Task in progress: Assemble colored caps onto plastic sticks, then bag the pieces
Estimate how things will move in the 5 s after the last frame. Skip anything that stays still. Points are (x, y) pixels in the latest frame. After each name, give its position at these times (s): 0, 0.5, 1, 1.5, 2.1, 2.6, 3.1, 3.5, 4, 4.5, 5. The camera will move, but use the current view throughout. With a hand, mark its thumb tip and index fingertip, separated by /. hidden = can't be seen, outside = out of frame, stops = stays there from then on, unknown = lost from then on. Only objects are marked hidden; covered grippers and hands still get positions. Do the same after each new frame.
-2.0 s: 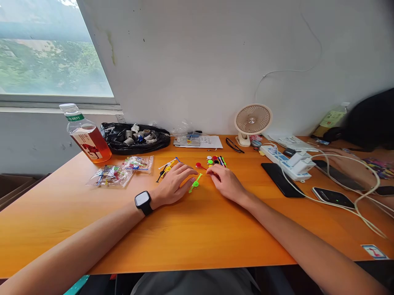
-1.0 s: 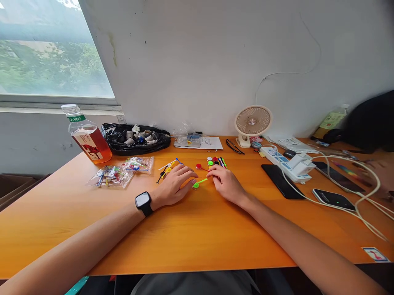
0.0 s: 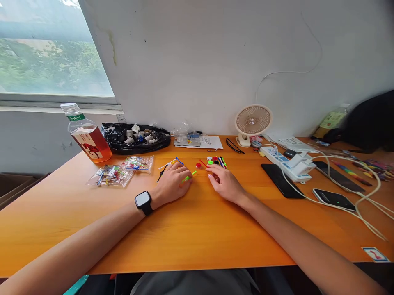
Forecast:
green stick with green cap: (187, 178) (176, 170) stops
red stick with red cap: (199, 166) (199, 166) (199, 166) (198, 183) (197, 188) stops
left hand: (191, 179)/(192, 180) (199, 190)/(207, 186) (196, 188)/(200, 176) (197, 188)/(202, 176) (199, 192)/(203, 189) (200, 192)/(204, 188) (196, 186)/(199, 186) (195, 186)/(199, 184) (197, 190)/(199, 190) stops
right hand: (210, 175)/(204, 172) (207, 178)/(204, 173) (207, 178)/(203, 175) (209, 182)/(210, 189) (208, 185)/(213, 192) (203, 188)/(203, 193) (201, 182)/(199, 182) (201, 183)/(199, 182) (203, 189)/(203, 190) stops

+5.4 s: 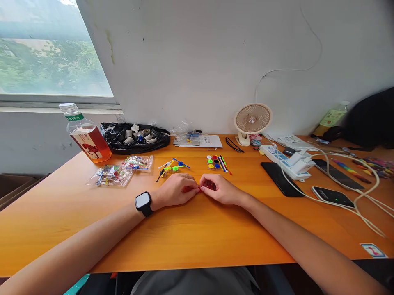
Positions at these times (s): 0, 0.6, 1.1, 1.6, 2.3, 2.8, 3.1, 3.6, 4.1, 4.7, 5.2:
green stick with green cap: (175, 169) (175, 169) (175, 169) (175, 169) (175, 168) (174, 168) (178, 172) (184, 180) (191, 189) (194, 188) (196, 189)
blue stick with blue cap: (180, 164) (180, 164) (180, 164) (180, 164) (181, 164) (182, 164) (190, 172) (194, 175) (200, 182) stops
black stick with black cap: (162, 172) (162, 172) (162, 172) (162, 172) (162, 172) hidden hidden hidden hidden (181, 184) (179, 186)
yellow stick with yellow cap: (168, 169) (168, 169) (168, 169) (168, 169) hidden hidden hidden hidden hidden (186, 187) (191, 185)
left hand: (199, 190)/(199, 194) (196, 179)/(199, 177) (193, 175)/(197, 174) (200, 190)/(199, 189) (193, 176)/(195, 169) (180, 165)/(177, 155) (186, 169)/(189, 164) (194, 181)/(201, 175) (199, 195)/(203, 182) (195, 195)/(194, 181) (193, 193)/(194, 178)
right hand: (201, 189)/(203, 190) (208, 165)/(210, 178) (208, 165)/(210, 179) (206, 169)/(207, 179) (211, 162)/(225, 178) (212, 163)/(225, 178) (211, 164)/(225, 177) (209, 168)/(223, 180) (199, 186)/(197, 182) (200, 191)/(194, 183) (200, 192)/(195, 184)

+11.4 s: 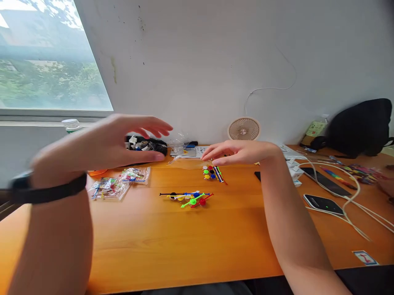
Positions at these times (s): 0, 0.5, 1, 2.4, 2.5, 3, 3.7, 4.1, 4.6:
clear plastic bag: (188, 162) (199, 170) (206, 186) (199, 144) (198, 144) (191, 157) (188, 164) (179, 154) (181, 152)
right hand: (214, 164)/(203, 165) (223, 166)/(211, 166) (189, 156)/(187, 162) (206, 137)/(188, 135) (205, 143)/(184, 136) (197, 180)/(175, 162) (191, 187)/(172, 175) (190, 159)/(180, 146) (188, 164)/(179, 153)

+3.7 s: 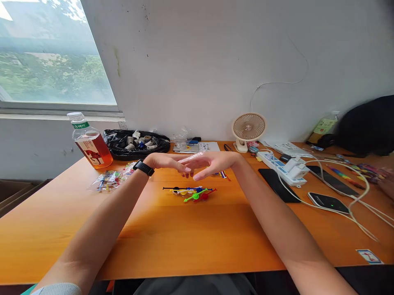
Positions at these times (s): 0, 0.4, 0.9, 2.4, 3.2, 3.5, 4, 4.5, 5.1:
clear plastic bag: (192, 159) (184, 148) (185, 146) (192, 159) (188, 149) (185, 156) (183, 161) (174, 164) (174, 164)
left hand: (189, 173)/(200, 168) (182, 160)/(193, 159) (179, 154)/(194, 157) (183, 149)/(189, 150) (188, 160)/(189, 137) (184, 166)/(191, 145) (181, 170)/(186, 155) (180, 174)/(178, 161) (181, 175)/(182, 158)
right hand: (195, 181)/(176, 169) (194, 154)/(185, 140) (192, 159)/(183, 147) (199, 138)/(200, 136) (200, 149)/(194, 139) (195, 152)/(193, 149) (198, 159)/(197, 152) (196, 191)/(197, 184) (206, 195)/(205, 189)

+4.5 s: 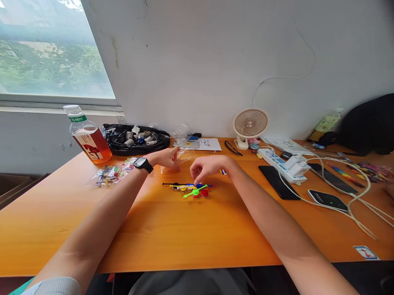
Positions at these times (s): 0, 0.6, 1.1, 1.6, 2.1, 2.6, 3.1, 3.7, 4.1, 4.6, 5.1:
blue stick with blue cap: (199, 186) (199, 186) (206, 180) (204, 145) (188, 160) (183, 154) (172, 161) stops
white stick with white cap: (190, 187) (190, 187) (190, 187) (190, 187) (190, 187) (190, 187) (192, 179) (202, 140) (189, 155) (183, 158) (179, 153)
clear plastic bag: (174, 160) (174, 160) (175, 160) (177, 160) (179, 158) (179, 149) (181, 153) (182, 155) (181, 156) (180, 157) (181, 151)
left hand: (180, 170)/(179, 157) (181, 171)/(182, 154) (181, 172)/(183, 154) (183, 170)/(186, 155) (182, 166)/(186, 157) (178, 157)/(185, 150) (180, 157)/(186, 152) (179, 157)/(188, 154) (179, 157)/(188, 153) (181, 154)/(189, 154) (177, 149)/(182, 156)
right hand: (196, 187)/(198, 181) (206, 192)/(205, 185) (212, 177)/(208, 178) (210, 144)/(207, 145) (198, 156)/(196, 155) (193, 173)/(194, 171) (187, 176)/(182, 174) (206, 132)/(209, 133) (193, 146)/(193, 146) (192, 155)/(192, 153) (194, 141)/(195, 141)

